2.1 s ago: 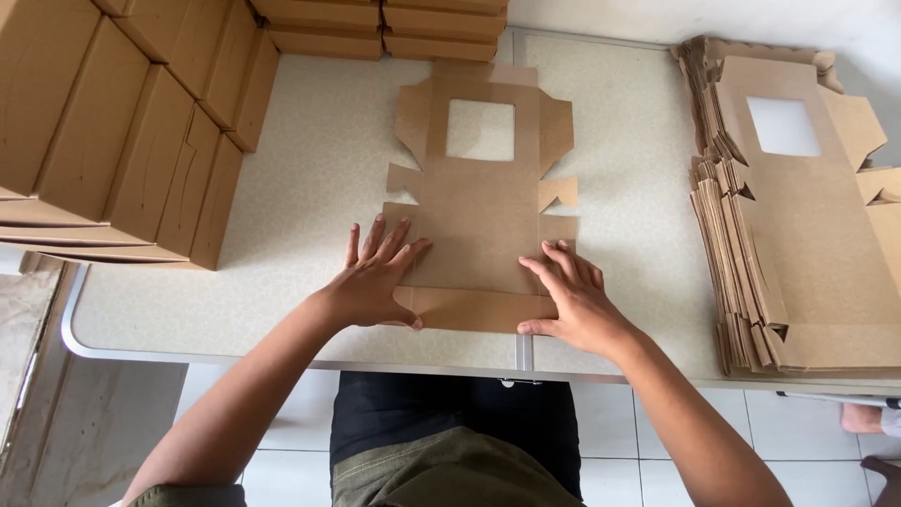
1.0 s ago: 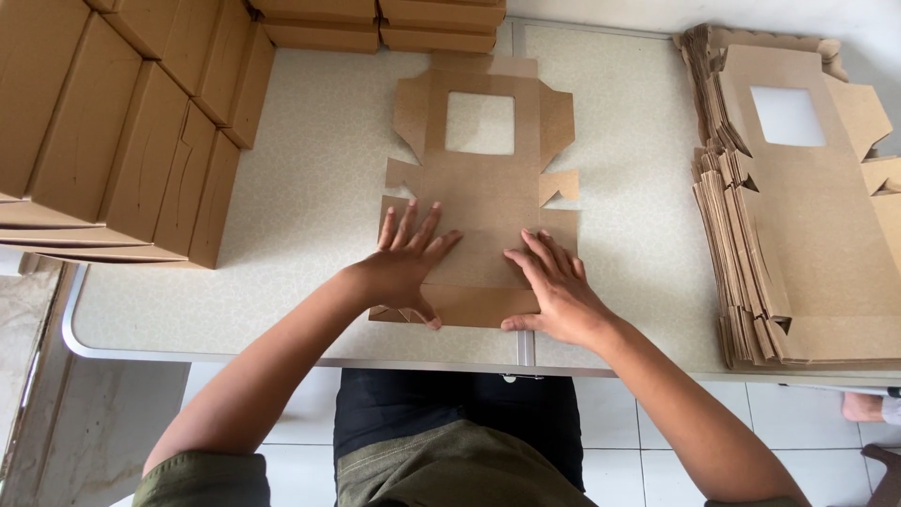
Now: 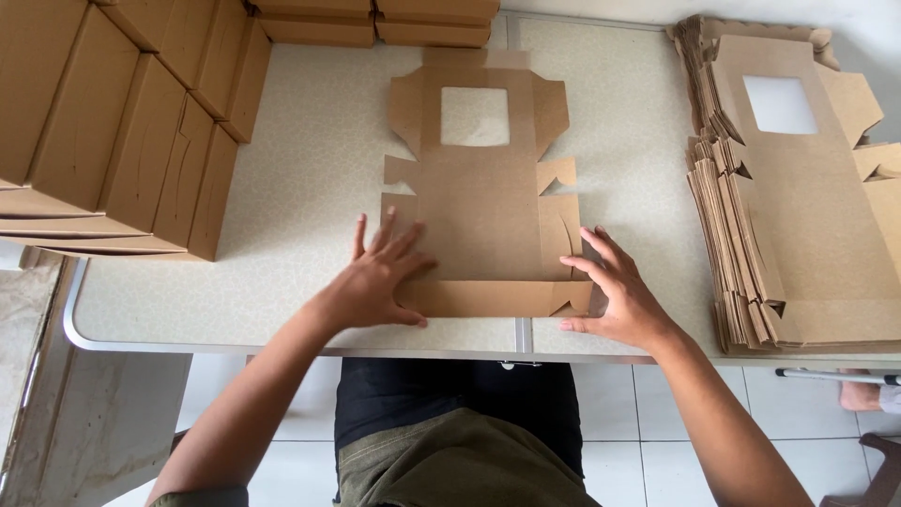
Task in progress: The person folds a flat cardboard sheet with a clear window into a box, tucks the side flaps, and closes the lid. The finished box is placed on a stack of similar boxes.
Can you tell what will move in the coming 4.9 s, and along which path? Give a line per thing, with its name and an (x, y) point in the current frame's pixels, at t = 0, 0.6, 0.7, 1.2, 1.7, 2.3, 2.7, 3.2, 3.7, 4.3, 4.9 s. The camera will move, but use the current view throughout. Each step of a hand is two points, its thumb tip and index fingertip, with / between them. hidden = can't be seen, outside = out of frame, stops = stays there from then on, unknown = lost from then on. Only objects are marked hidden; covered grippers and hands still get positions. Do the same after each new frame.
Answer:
brown cardboard box blank with clear window: (477, 184) (473, 187) (470, 191) (494, 208) (534, 201) (486, 166) (477, 202) (483, 214) (472, 216) stops
left hand: (428, 331)/(434, 262) (489, 318)/(506, 308) (499, 326)/(513, 318) (508, 369)/(504, 370) (434, 312)/(430, 303) (446, 285)/(444, 256) (465, 260)/(472, 204) (476, 273)/(471, 207) (470, 178)/(473, 171) (462, 88)/(468, 68) (457, 98)/(460, 100)
right hand: (560, 329)/(563, 261) (545, 334)/(544, 316) (523, 357)/(520, 338) (547, 330)/(524, 305) (533, 282)/(519, 274) (492, 247)/(479, 248) (529, 255)/(523, 268) (519, 176)/(503, 177) (483, 146)/(483, 64) (494, 105)/(485, 79) (480, 108)/(490, 100)

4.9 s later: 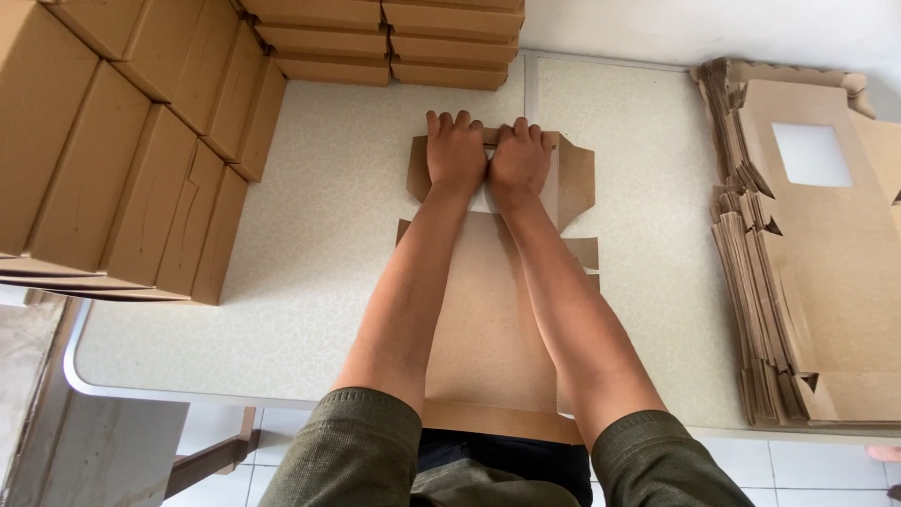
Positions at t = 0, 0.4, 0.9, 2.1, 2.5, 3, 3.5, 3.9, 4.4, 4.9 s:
brown cardboard box blank with clear window: (484, 261) (495, 261) (497, 261) (492, 267) (485, 268) (490, 266) (490, 268) (491, 268) (503, 256) (490, 262)
left hand: (470, 136)/(473, 138) (469, 141)/(453, 142) (473, 147)/(452, 141) (492, 164)/(483, 168) (522, 185)/(492, 157) (538, 206)/(493, 149) (540, 205)/(498, 150) (539, 204)/(497, 151) (530, 193)/(494, 152) (452, 162)/(413, 142)
right hand: (494, 145)/(504, 137) (520, 151)/(533, 144) (531, 150)/(541, 140) (563, 195)/(580, 162) (548, 197)/(543, 186) (539, 207)/(592, 148) (551, 150)/(595, 114) (552, 154)/(592, 118) (537, 211)/(533, 159) (518, 201)/(509, 174)

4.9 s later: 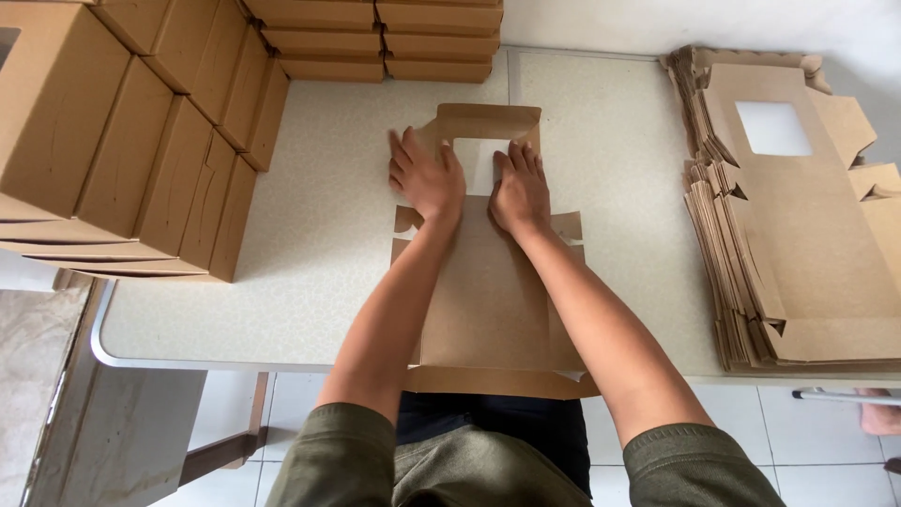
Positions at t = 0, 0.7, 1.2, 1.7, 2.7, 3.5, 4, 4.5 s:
left hand: (444, 146)/(408, 129) (452, 189)/(461, 169) (452, 192)/(461, 169) (457, 194)/(458, 167) (452, 194)/(433, 168) (445, 199)/(434, 175) (444, 198)/(433, 172) (482, 227)/(480, 195)
right hand: (506, 181)/(497, 157) (478, 168)/(452, 159) (459, 144)/(441, 142) (455, 144)/(437, 137) (469, 174)/(455, 174) (458, 173)/(434, 160) (570, 189)/(570, 179) (550, 192)/(559, 221)

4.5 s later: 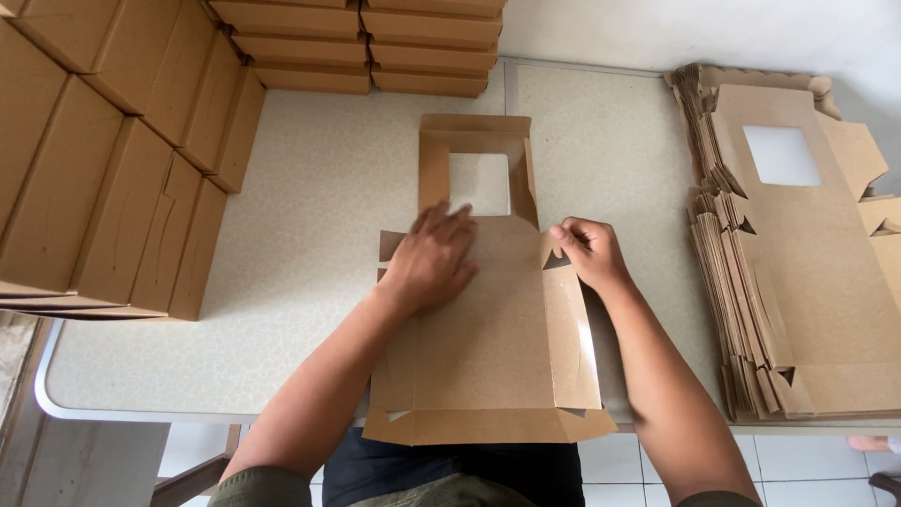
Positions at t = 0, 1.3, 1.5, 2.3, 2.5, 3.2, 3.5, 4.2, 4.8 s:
left hand: (477, 264)/(475, 228) (499, 303)/(515, 258) (500, 301)/(515, 257) (499, 296)/(514, 252) (499, 295)/(514, 252) (399, 230)/(394, 250) (441, 239)/(432, 243) (420, 230)/(422, 227) (423, 237)/(414, 227)
right hand: (551, 227)/(560, 257) (538, 243)/(563, 220) (542, 238)/(562, 223) (539, 253)/(564, 217) (537, 240)/(561, 211) (547, 224)/(561, 207) (562, 217)/(561, 214) (547, 237)/(550, 217) (545, 241)/(547, 218)

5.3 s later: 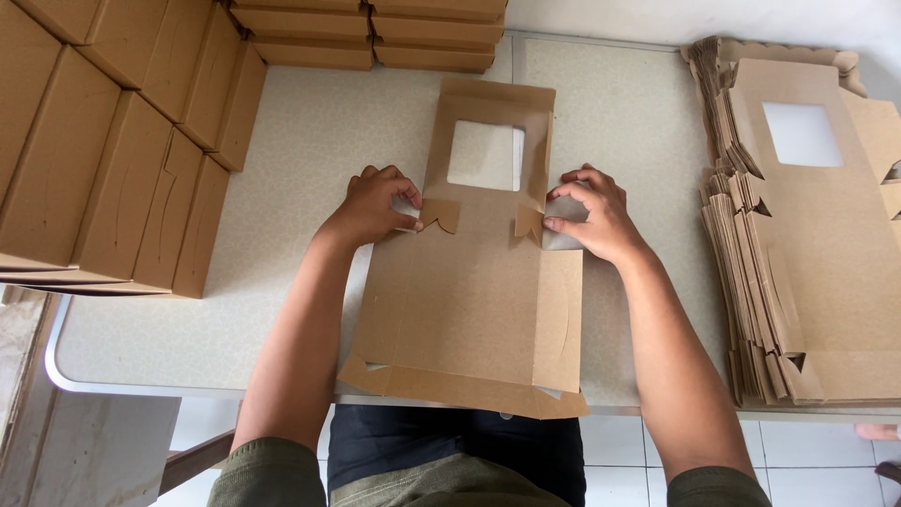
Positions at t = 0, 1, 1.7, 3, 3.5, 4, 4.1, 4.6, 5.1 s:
brown cardboard box blank with clear window: (480, 235) (482, 232) (480, 230) (459, 234) (456, 235) (446, 215) (446, 215) (449, 212) (478, 208)
left hand: (419, 228)/(418, 210) (419, 207)/(413, 197) (439, 236)/(426, 243) (500, 307)/(470, 280) (500, 308)/(473, 278) (487, 286)/(459, 254) (488, 285)/(460, 254) (483, 288)/(460, 255) (480, 278)/(490, 241)
right hand: (545, 223)/(551, 198) (546, 222)/(552, 197) (573, 256)/(603, 268) (523, 319)/(558, 250) (522, 238)/(563, 215) (516, 262)/(547, 222) (520, 278)/(548, 225) (529, 347)/(524, 232) (501, 287)/(514, 252)

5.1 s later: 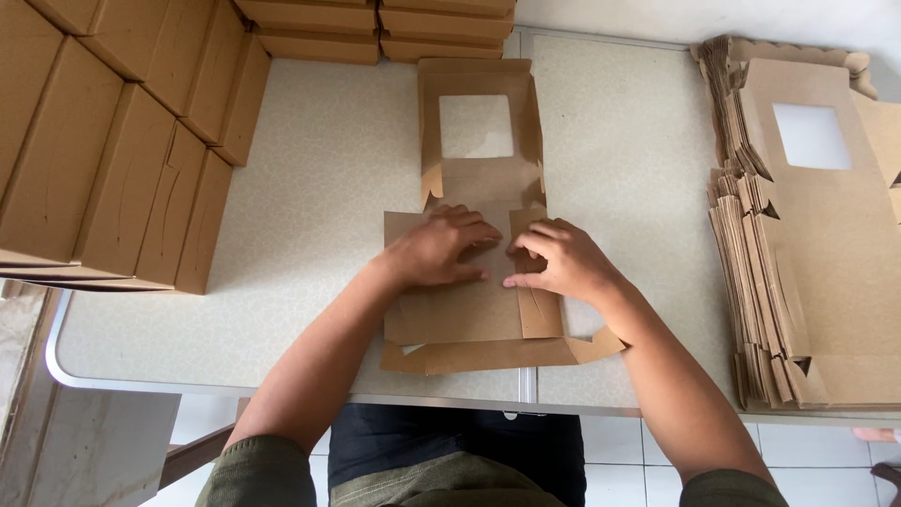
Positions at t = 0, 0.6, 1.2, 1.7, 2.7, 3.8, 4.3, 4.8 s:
brown cardboard box blank with clear window: (484, 207) (496, 209) (501, 206) (502, 209) (502, 208) (500, 208) (499, 208) (507, 209)
left hand: (486, 277)/(496, 240) (414, 215)/(394, 246) (449, 266)/(447, 252) (454, 269)/(456, 248) (431, 267)/(409, 214) (431, 318)/(421, 226) (433, 342)/(426, 234) (484, 315)/(483, 230)
right hand: (506, 287)/(520, 251) (512, 282)/(527, 248) (513, 279)/(525, 246) (478, 310)/(465, 287) (480, 312)/(464, 292) (477, 306)/(461, 290) (479, 304)/(467, 288) (529, 257)/(519, 250)

